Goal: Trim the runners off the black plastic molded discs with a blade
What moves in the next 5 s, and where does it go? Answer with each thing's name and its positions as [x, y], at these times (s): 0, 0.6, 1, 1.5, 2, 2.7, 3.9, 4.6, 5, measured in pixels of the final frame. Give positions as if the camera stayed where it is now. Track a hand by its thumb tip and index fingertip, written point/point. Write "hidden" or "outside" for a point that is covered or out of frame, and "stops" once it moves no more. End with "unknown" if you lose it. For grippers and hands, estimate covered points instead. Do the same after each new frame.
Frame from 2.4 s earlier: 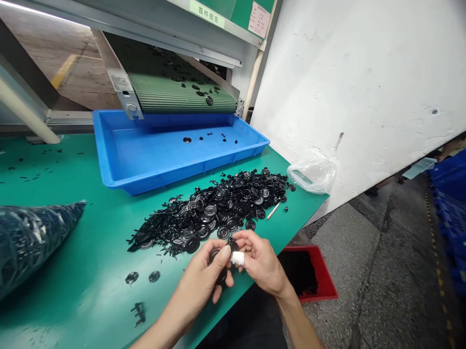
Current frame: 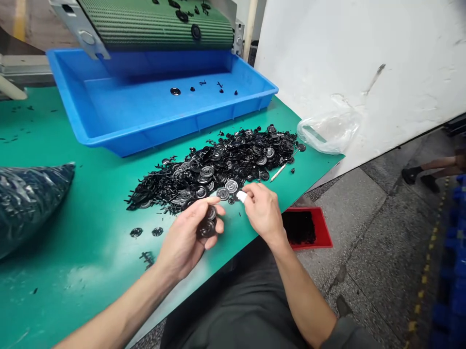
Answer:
handful of black plastic discs: [207, 224] [216, 241] [219, 239] [206, 228] [205, 244] [185, 232] [178, 250] [151, 245] [138, 244]
left hand: [212, 201]/[219, 201] [228, 212]/[226, 234] [230, 213]/[229, 235] [213, 199]/[219, 213] [215, 211]/[213, 232] [190, 200]/[197, 209] [193, 223]/[194, 244] [164, 216]/[174, 219] [148, 212]/[157, 217]
right hand: [250, 195]/[242, 193] [234, 222]/[226, 215] [238, 207]/[231, 212] [247, 200]/[236, 200] [220, 224]/[213, 228] [226, 199]/[220, 198] [214, 231]/[194, 228] [202, 207]/[183, 197] [210, 213]/[192, 217]

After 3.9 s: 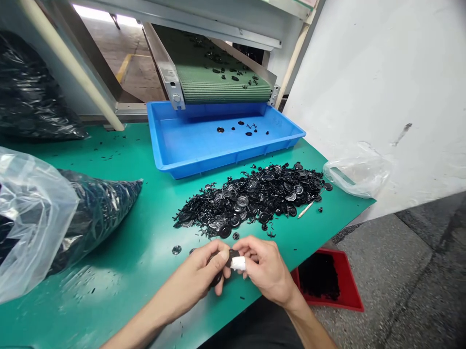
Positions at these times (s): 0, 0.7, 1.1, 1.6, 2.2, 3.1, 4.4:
handful of black plastic discs: [217, 274] [198, 264] [191, 262] [213, 273] [216, 274] [197, 258] [213, 262]
left hand: [233, 250]/[229, 271] [212, 239]/[216, 243] [203, 233]/[206, 238] [230, 242]/[227, 263] [232, 248]/[227, 269] [205, 231]/[213, 230] [222, 234]/[223, 236]
right hand: [246, 261]/[229, 254] [237, 234]/[222, 222] [244, 241]/[230, 243] [236, 257]/[231, 255] [231, 255]/[226, 241] [241, 228]/[230, 227] [246, 235]/[234, 227]

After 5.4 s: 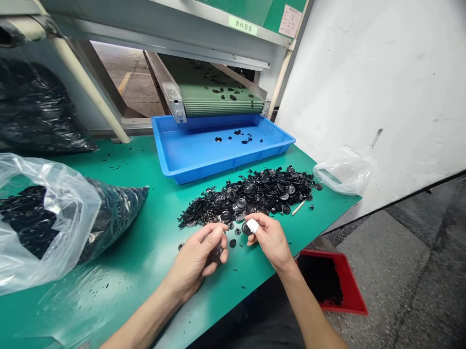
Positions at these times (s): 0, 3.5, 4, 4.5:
handful of black plastic discs: [215, 254] hidden [329, 174] [332, 184]

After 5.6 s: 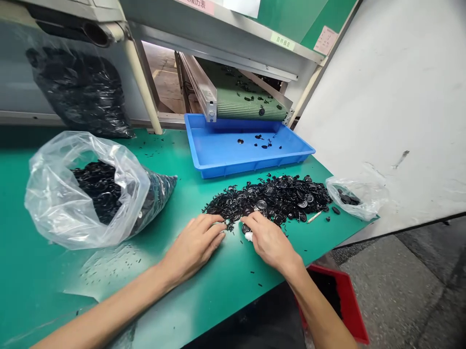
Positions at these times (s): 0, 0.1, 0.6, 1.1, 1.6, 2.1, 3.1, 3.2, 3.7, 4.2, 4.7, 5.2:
handful of black plastic discs: hidden hidden [244, 237] [242, 245] [239, 249] [237, 223] hidden hidden hidden [237, 235] [241, 226] [235, 248]
black molded disc: hidden hidden hidden hidden hidden [260, 207] [247, 235] [245, 232] [237, 226] [238, 220] hidden hidden
left hand: [223, 235]/[228, 231] [224, 235]/[231, 230] [244, 229]/[242, 235] [238, 241]/[241, 241] [236, 238]/[241, 236] [238, 220]/[239, 228] [243, 221]/[242, 233] [245, 224]/[243, 232] [241, 223]/[236, 231] [246, 222]/[237, 224] [245, 218]/[245, 214] [247, 223]/[245, 238]
right hand: [257, 230]/[241, 226] [257, 228]/[243, 228] [260, 242]/[244, 236] [251, 252]/[242, 244] [253, 242]/[240, 242] [270, 222]/[260, 216] [253, 241]/[246, 231] [252, 240]/[242, 228] [245, 234]/[236, 221] [260, 226]/[247, 214] [278, 224]/[262, 218] [259, 244]/[241, 243]

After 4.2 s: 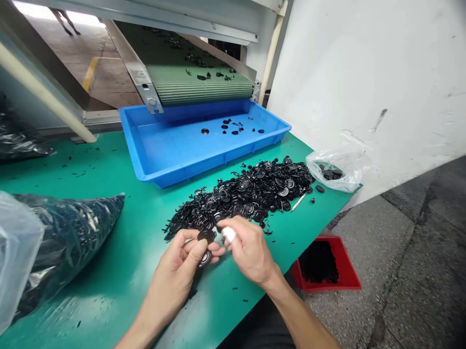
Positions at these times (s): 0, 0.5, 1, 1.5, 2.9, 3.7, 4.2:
handful of black plastic discs: [205, 257] [203, 249] [201, 278] hidden hidden [172, 267] [176, 286]
left hand: [212, 239]/[205, 240] [205, 239]/[209, 230] [213, 241]/[216, 257] [216, 249]/[214, 271] [214, 250]/[211, 272] [185, 232]/[186, 236] [189, 231]/[186, 257]
right hand: [235, 235]/[217, 225] [256, 227]/[237, 223] [234, 261]/[210, 266] [225, 252]/[217, 256] [226, 265]/[212, 260] [227, 232]/[223, 230] [232, 239]/[230, 236]

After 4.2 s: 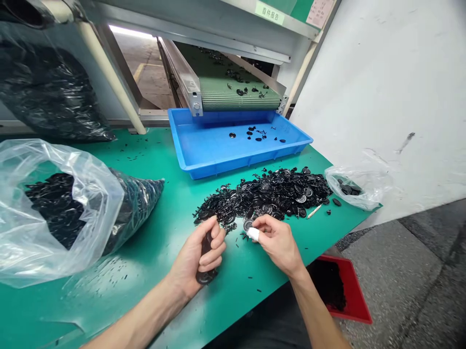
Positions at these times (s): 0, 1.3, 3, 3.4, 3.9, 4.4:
handful of black plastic discs: [206, 260] [203, 236] [246, 294] [248, 283] [250, 268] [252, 255]
black molded disc: hidden hidden [269, 257] [260, 264] hidden hidden
left hand: [218, 217]/[216, 237] [207, 218]/[211, 222] [270, 263]/[258, 264] [258, 262]/[248, 273] unknown
right hand: [252, 232]/[250, 229] [220, 260]/[206, 263] [271, 259]/[262, 244] [264, 267]/[251, 257] unknown

